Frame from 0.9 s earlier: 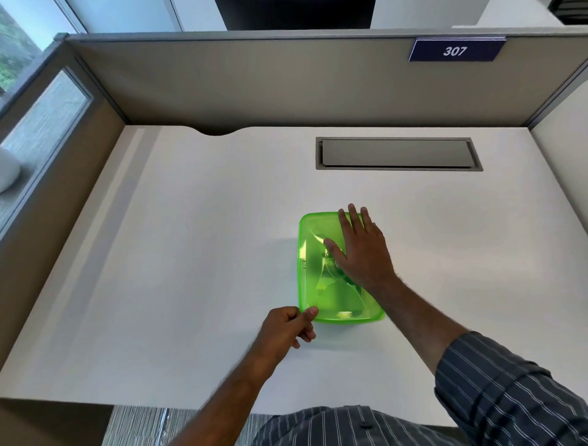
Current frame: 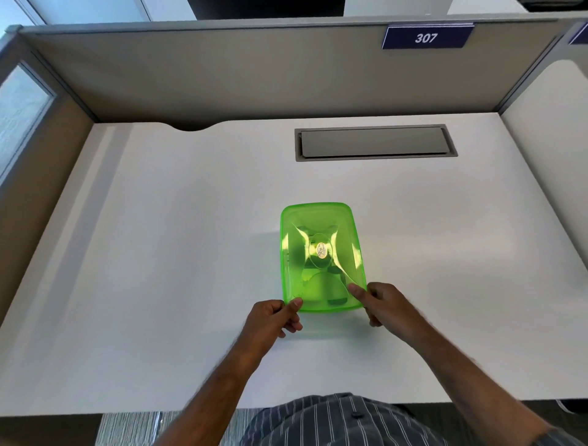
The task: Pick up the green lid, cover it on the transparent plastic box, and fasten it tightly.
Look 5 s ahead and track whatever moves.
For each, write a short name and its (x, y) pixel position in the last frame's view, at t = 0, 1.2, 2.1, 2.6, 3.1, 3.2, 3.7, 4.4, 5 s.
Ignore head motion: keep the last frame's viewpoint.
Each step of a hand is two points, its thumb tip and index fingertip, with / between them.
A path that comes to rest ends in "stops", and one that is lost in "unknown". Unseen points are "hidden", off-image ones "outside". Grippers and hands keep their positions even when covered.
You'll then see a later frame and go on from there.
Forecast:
transparent plastic box with green lid: (322, 258) (322, 258) (320, 259) (319, 263) (327, 272) (331, 275) (331, 275) (330, 270) (327, 201)
left hand: (299, 299)/(297, 321) (299, 295)/(297, 321) (284, 210)/(289, 207) (260, 242)/(266, 236) (267, 291)/(265, 288) (272, 293)/(268, 295) (274, 239)/(274, 250) (272, 264)/(272, 267) (276, 193)/(275, 199)
right hand: (351, 286)/(372, 307) (355, 290)/(370, 303) (356, 287)/(365, 307) (375, 265)/(380, 275) (376, 252)/(372, 238) (376, 250)/(372, 235) (376, 258)/(382, 265) (379, 256)/(384, 263) (371, 192)/(376, 196)

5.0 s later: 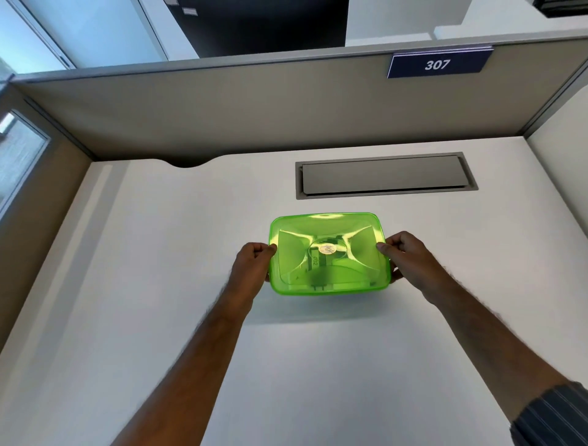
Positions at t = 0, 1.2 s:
transparent plastic box with green lid: (329, 256) (328, 208)
left hand: (271, 246)/(271, 252) (276, 219)/(273, 214)
right hand: (379, 245)/(384, 250) (374, 216)/(382, 217)

